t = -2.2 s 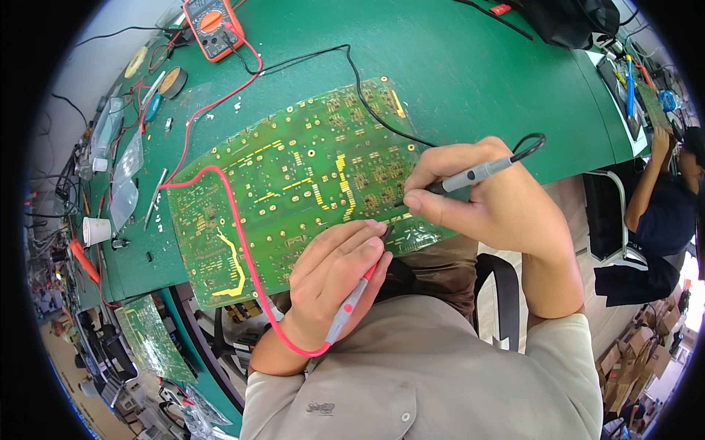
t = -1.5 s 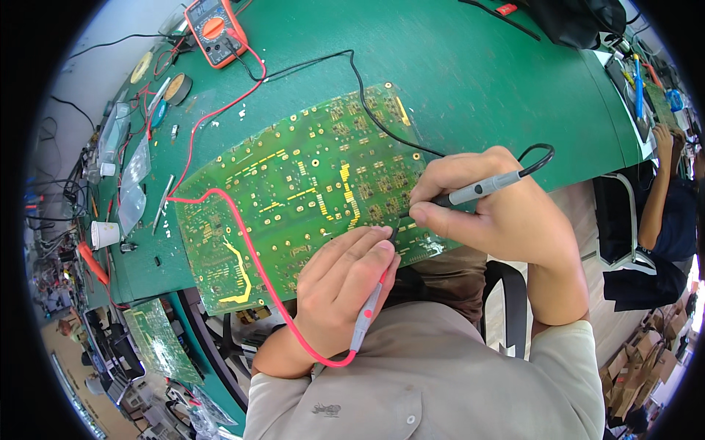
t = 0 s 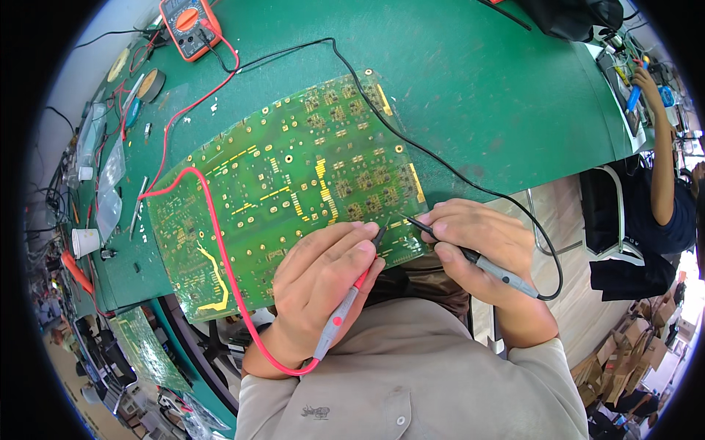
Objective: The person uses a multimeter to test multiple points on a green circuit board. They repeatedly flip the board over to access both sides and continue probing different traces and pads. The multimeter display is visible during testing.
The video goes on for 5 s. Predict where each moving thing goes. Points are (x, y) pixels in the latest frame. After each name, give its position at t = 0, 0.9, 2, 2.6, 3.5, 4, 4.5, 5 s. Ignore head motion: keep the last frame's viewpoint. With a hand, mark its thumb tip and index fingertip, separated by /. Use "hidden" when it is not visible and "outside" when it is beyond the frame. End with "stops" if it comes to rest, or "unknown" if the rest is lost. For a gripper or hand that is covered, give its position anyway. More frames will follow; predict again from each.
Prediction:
red multimeter probe: (345, 308) (345, 310) (357, 311) (366, 306) (400, 291) (391, 315) (377, 341) (260, 286)
black multimeter probe: (479, 261) (481, 257) (486, 210) (480, 211) (484, 202) (486, 239) (491, 235) (516, 196)
left hand: (373, 257)/(369, 240) (377, 258)/(374, 241) (388, 254)/(388, 240) (386, 248)/(388, 235) (397, 245)/(402, 233) (399, 260)/(397, 247) (394, 271)/(387, 263) (308, 258)/(288, 232)
right hand: (431, 245)/(436, 232) (430, 242)/(435, 229) (427, 211)/(429, 209) (426, 213)/(427, 207) (435, 209)/(437, 209) (429, 237)/(434, 219) (439, 231)/(440, 218) (446, 191)/(448, 170)

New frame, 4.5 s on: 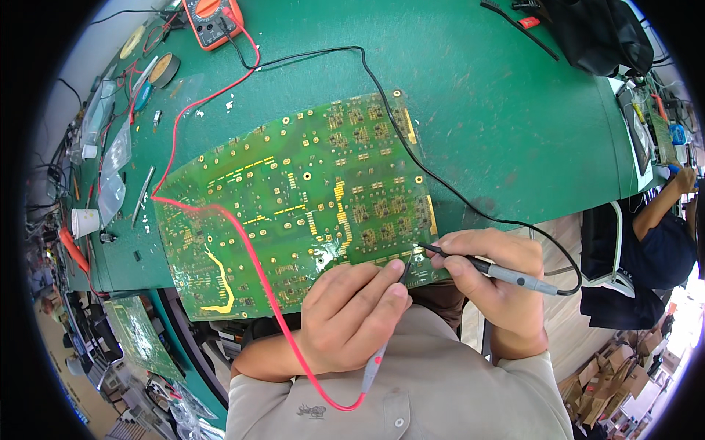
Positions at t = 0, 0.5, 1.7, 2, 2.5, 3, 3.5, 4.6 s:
red multimeter probe: (378, 357) (273, 303) (270, 190) (283, 227) (284, 225) (281, 221) (336, 252) (264, 233)
black multimeter probe: (493, 271) (524, 247) (439, 152) (424, 131) (427, 136) (425, 136) (420, 145) (419, 143)
left hand: (398, 292)/(394, 288) (320, 278)/(304, 254) (323, 202)/(318, 192) (337, 221)/(331, 198) (335, 220)/(330, 199) (333, 221)/(331, 199) (349, 232)/(351, 211) (316, 218)/(309, 201)
right hand: (446, 261)/(448, 249) (460, 231)/(465, 211) (384, 184)/(390, 180) (374, 175)/(387, 174) (379, 176)/(388, 174) (374, 177)/(384, 175) (380, 181)/(387, 180) (375, 180)/(393, 180)

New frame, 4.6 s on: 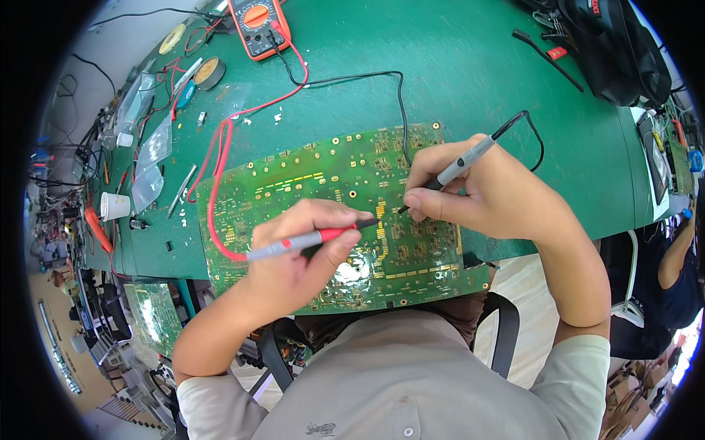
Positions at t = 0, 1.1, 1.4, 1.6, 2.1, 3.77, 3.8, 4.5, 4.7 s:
red multimeter probe: (308, 240) (312, 202) (340, 214) (348, 221) (352, 222) (347, 259) (348, 259) (353, 254) (360, 251)
black multimeter probe: (452, 172) (447, 169) (450, 170) (452, 173) (461, 182) (479, 171) stops
left hand: (357, 231)/(352, 216) (362, 218)/(357, 209) (371, 227)/(365, 216) (377, 231)/(368, 218) (369, 229)/(365, 218) (388, 245)/(393, 222) (389, 245)/(394, 222) (389, 241)/(395, 221) (396, 242)/(400, 223)
right hand: (411, 201)/(427, 203) (414, 200)/(420, 201) (412, 200)/(419, 201) (417, 201)/(423, 202) (413, 201)/(426, 203) (435, 198)/(443, 198) stops

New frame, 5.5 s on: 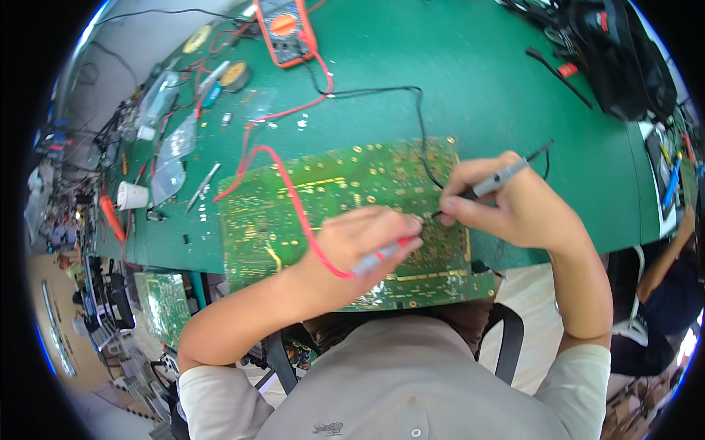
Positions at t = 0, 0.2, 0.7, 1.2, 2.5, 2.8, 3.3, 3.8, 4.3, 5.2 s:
red multimeter probe: (383, 254) (342, 225) (347, 207) (358, 206) (390, 190) (390, 194) (370, 191) (350, 203) (346, 203) (377, 271)
black multimeter probe: (487, 186) (478, 178) (482, 183) (475, 180) (481, 182) (483, 181) (477, 179) (503, 176) (504, 174) (496, 169)
left hand: (397, 242)/(401, 223) (389, 226)/(386, 212) (388, 219)/(381, 213) (398, 221)/(392, 214) (406, 214)/(397, 209) (401, 217)/(396, 211) (401, 211)/(391, 206) (386, 214)/(379, 204) (391, 213)/(386, 204) (408, 247)/(420, 230)
right hand: (443, 202)/(446, 203) (435, 204)/(444, 202) (440, 206)/(446, 205) (443, 206)/(446, 207) (444, 205)/(446, 208) (443, 203)/(446, 203) (439, 205)/(443, 200) (458, 193)/(464, 198) (459, 191)/(467, 198) (451, 195)/(462, 198)

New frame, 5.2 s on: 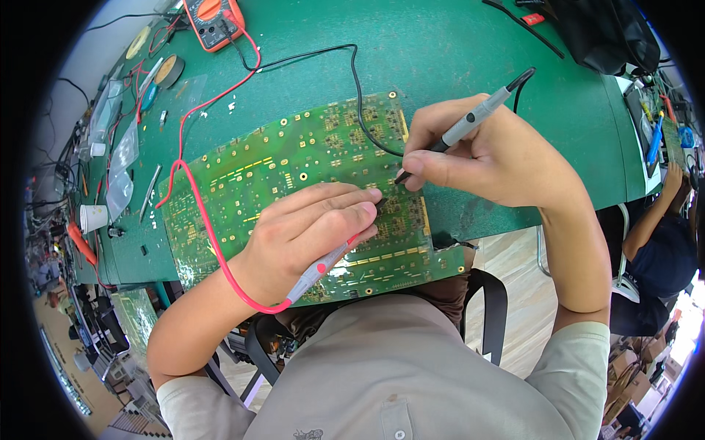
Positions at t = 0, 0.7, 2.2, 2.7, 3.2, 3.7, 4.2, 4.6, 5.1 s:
red multimeter probe: (328, 261) (334, 282) (305, 150) (309, 147) (323, 157) (357, 181) (292, 159) (191, 170) (150, 290)
black multimeter probe: (459, 130) (458, 130) (461, 138) (460, 138) (456, 138) (464, 139) (465, 136) (529, 60) (545, 218)
left hand: (364, 230)/(372, 209) (375, 226)/(374, 215) (347, 170)/(339, 172) (354, 168)/(344, 171) (361, 195)/(358, 188) (370, 201)/(369, 190) (333, 168)/(328, 162) (213, 164)/(225, 167) (182, 277)/(180, 266)
right hand: (404, 165)/(421, 168) (410, 170)/(421, 169) (414, 173)/(421, 169) (414, 172)/(421, 168) (415, 173)/(422, 174) (417, 167)/(424, 171) (414, 166)/(427, 172) (549, 24)/(511, 30) (498, 230)/(496, 222)

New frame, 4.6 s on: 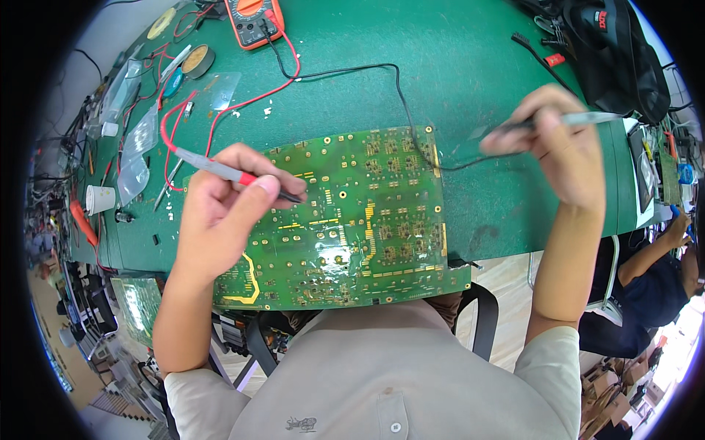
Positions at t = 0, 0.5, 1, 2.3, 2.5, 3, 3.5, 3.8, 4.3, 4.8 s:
large green circuit board: (319, 220) (319, 220) (322, 211) (274, 68) (273, 58) (270, 56) (266, 61) (269, 68) (270, 66) (274, 62)
red multimeter probe: (235, 175) (168, 284) (193, 304) (89, 115) (95, 105) (101, 87) (99, 80) (99, 77) (111, 65) (124, 50)
black multimeter probe: (551, 122) (541, 247) (480, 291) (502, 46) (507, 43) (498, 66) (467, 73) (441, 72) stops
left hand: (259, 173)/(268, 176) (203, 273)/(199, 261) (225, 302)/(198, 269) (111, 92)/(117, 95) (115, 81)/(121, 85) (120, 69)/(126, 72) (119, 64)/(128, 67) (122, 61)/(130, 66) (131, 50)/(139, 61) (144, 38)/(152, 52)
right hand: (575, 95)/(541, 91) (500, 252)/(499, 245) (458, 282)/(463, 245) outside/(469, 18) (510, 14)/(483, 27) (487, 54)/(482, 39) (428, 97)/(430, 70) (401, 102)/(411, 71) (400, 103)/(410, 73) (398, 97)/(408, 75)

